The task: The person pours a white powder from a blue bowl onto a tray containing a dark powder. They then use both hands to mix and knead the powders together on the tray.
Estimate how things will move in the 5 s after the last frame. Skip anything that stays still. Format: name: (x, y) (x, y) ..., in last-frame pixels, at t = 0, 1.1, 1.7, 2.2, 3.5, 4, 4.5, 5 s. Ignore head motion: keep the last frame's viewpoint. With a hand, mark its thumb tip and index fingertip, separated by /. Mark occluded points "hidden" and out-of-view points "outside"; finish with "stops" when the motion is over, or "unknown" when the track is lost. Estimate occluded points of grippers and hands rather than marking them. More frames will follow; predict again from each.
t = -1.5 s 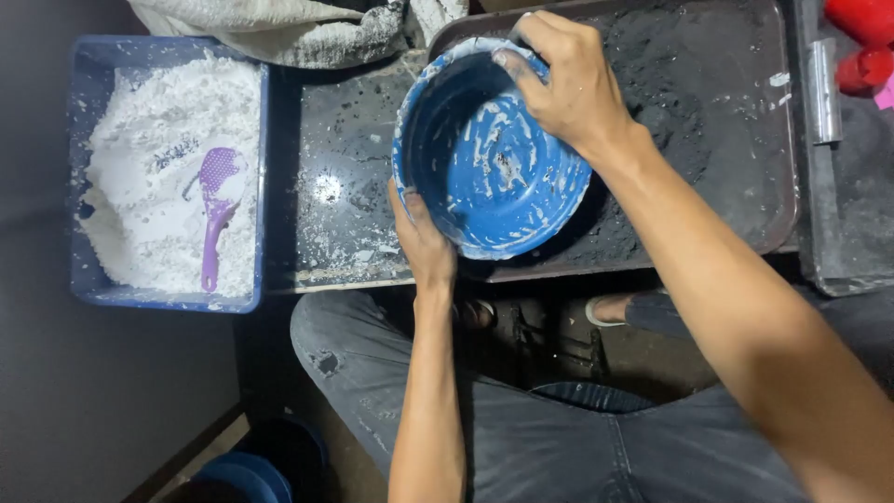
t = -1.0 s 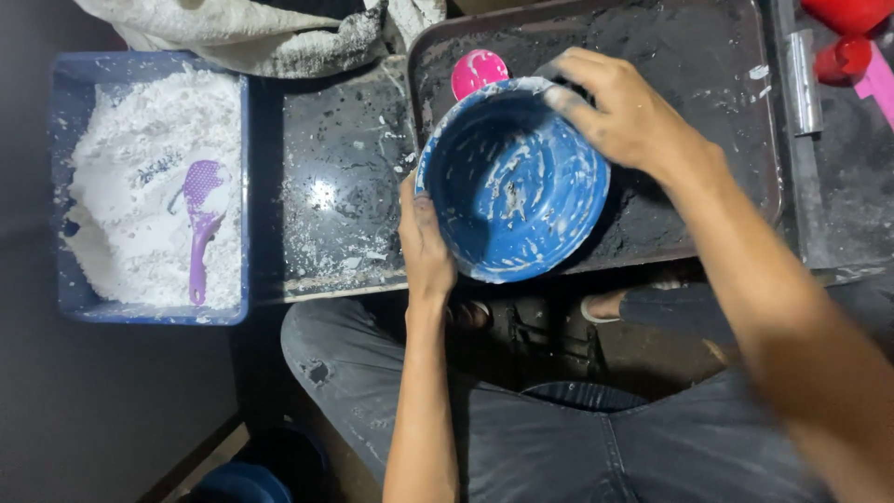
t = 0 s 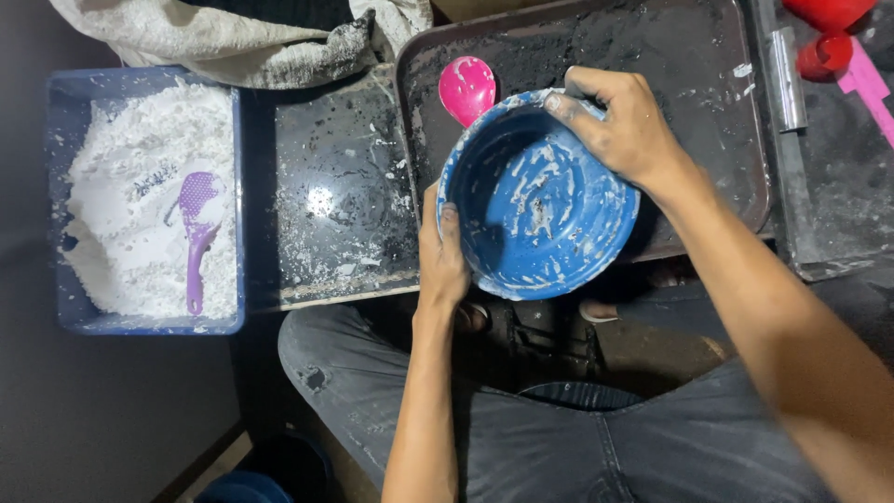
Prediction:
blue plastic bowl: (538, 194) (534, 207) (539, 216) (547, 221) (556, 237) (563, 209) (583, 191) (629, 44)
left hand: (445, 209)/(457, 175) (432, 205)/(454, 175) (433, 200)/(465, 185) (456, 199)/(482, 180) (469, 203)/(498, 186) (480, 169)/(502, 154) (527, 136)/(538, 130) (559, 111)/outside
right hand: (547, 100)/(584, 121) (539, 117)/(551, 111) (568, 134)/(523, 106) (545, 147)/(555, 137) (529, 160)/(552, 149) (550, 129)/(547, 112) (554, 115)/(606, 94) (717, 16)/(710, 8)

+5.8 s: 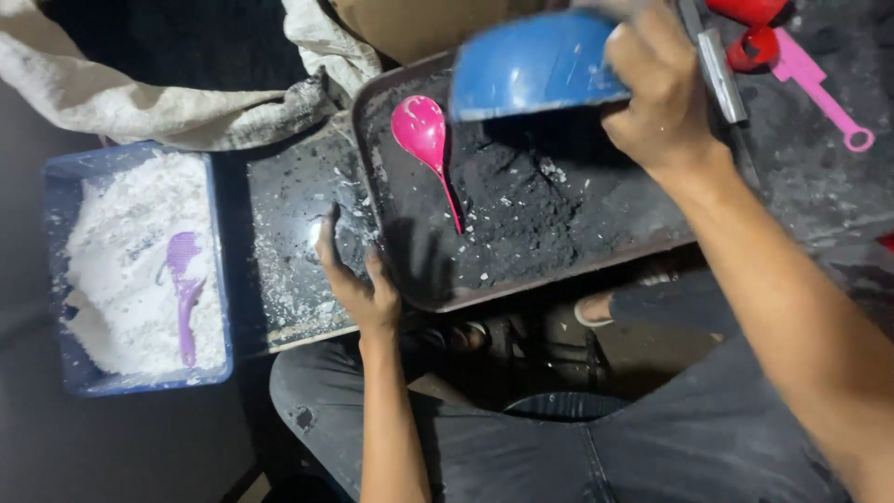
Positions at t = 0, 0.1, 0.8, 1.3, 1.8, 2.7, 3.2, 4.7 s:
blue plastic bowl: (545, 66) (523, 36) (279, 213) stops
pile of dark powder: (524, 189) (524, 189) (524, 189) (524, 189) (541, 145) (560, 136) (553, 141) (541, 130)
left hand: (363, 249)/(326, 222) (364, 244)/(336, 219) (458, 274)/(446, 272) (503, 235)/(506, 201) (523, 149)/(510, 127) (520, 147)/(508, 123) (502, 146)/(495, 123) (490, 141)/(485, 125)
right hand: (598, 58)/(615, 66) (622, 80)/(640, 60) (327, 223)/(357, 198) (524, 177)/(531, 123) (534, 157)/(534, 137) (534, 198)/(529, 125) (519, 145)/(523, 140) (502, 132)/(510, 141)

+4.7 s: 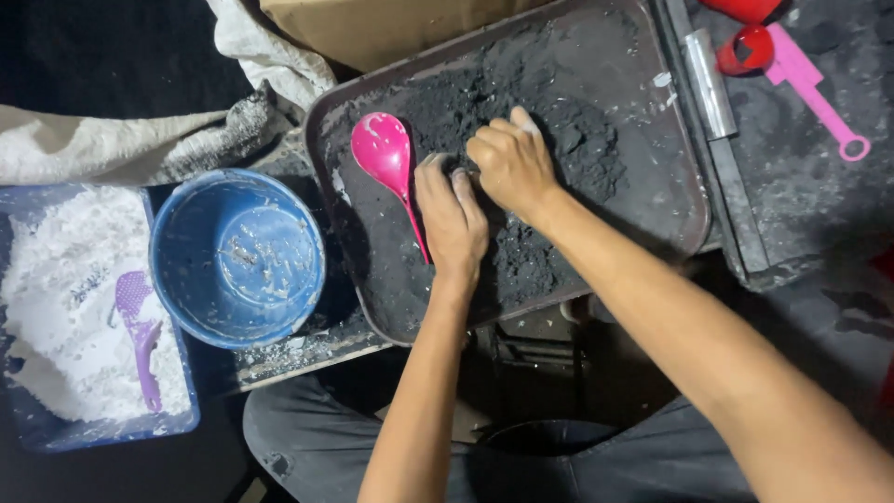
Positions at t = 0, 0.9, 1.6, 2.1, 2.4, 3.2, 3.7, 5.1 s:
pile of dark powder: (510, 175) (521, 169) (512, 165) (508, 153) (511, 165) (508, 172) (513, 167) (526, 156)
left hand: (457, 176)/(452, 156) (468, 175)/(459, 159) (473, 176)/(462, 162) (456, 171)/(450, 155) (454, 186)/(445, 168) (472, 176)/(451, 143) (477, 128)/(441, 94) (544, 215)/(504, 143)
right hand: (473, 153)/(482, 163) (512, 123)/(514, 87) (500, 137)/(514, 149) (489, 151)/(502, 140) (458, 167)/(457, 156) (499, 180)/(515, 122) (511, 179)/(513, 176) (518, 160)/(526, 152)

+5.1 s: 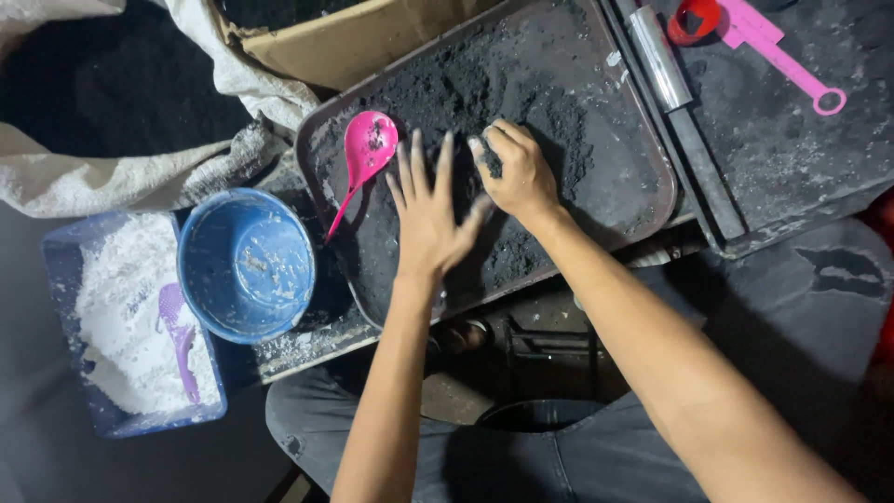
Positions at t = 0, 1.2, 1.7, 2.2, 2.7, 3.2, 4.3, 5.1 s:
left hand: (493, 198)/(450, 137) (449, 224)/(414, 166) (481, 162)/(464, 130) (481, 166)/(469, 147) (489, 114)/(467, 77) (474, 151)/(471, 140) (476, 207)/(476, 151) (484, 221)/(447, 161)
right hand: (476, 152)/(483, 144) (479, 145)/(485, 137) (483, 136)/(486, 135) (492, 129)/(496, 130) (494, 127)/(497, 126) (497, 122)/(502, 124) (492, 121)/(496, 124) (488, 124)/(494, 124)

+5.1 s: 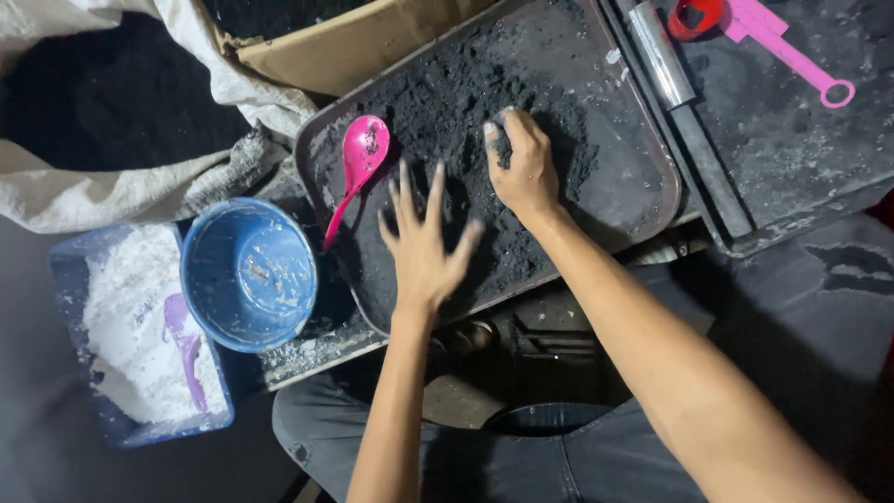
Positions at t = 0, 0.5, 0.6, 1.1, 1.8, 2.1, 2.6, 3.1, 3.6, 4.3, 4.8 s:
left hand: (486, 227)/(447, 167) (483, 200)/(465, 136) (480, 188)/(469, 142) (474, 186)/(460, 130) (479, 132)/(471, 109) (471, 149)/(465, 139) (505, 204)/(461, 136) (488, 155)/(476, 101) (485, 198)/(468, 153) (484, 168)/(464, 114) (482, 152)/(460, 104)

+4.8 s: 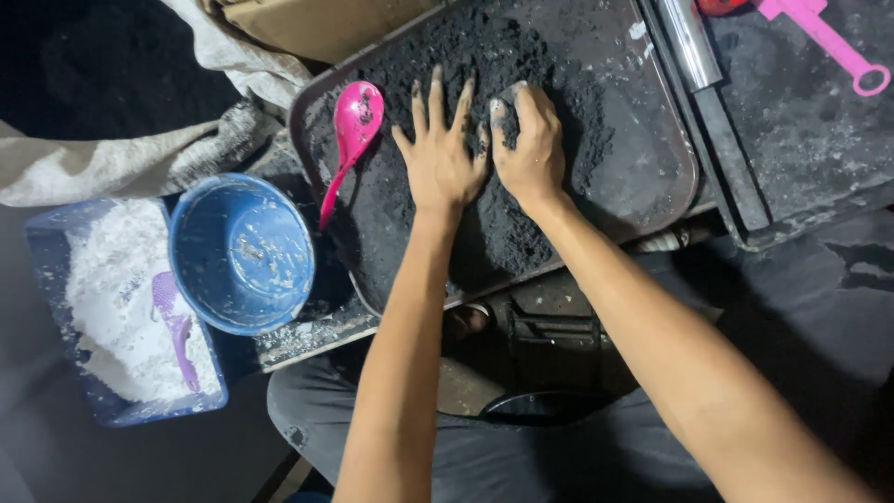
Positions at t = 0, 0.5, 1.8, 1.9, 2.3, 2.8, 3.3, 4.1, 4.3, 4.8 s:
pile of dark powder: (486, 123) (481, 123) (483, 155) (475, 162) (466, 169) (477, 154) (477, 158) (478, 171) stops
left hand: (490, 133)/(468, 79) (443, 152)/(449, 76) (429, 213)/(404, 183) stops

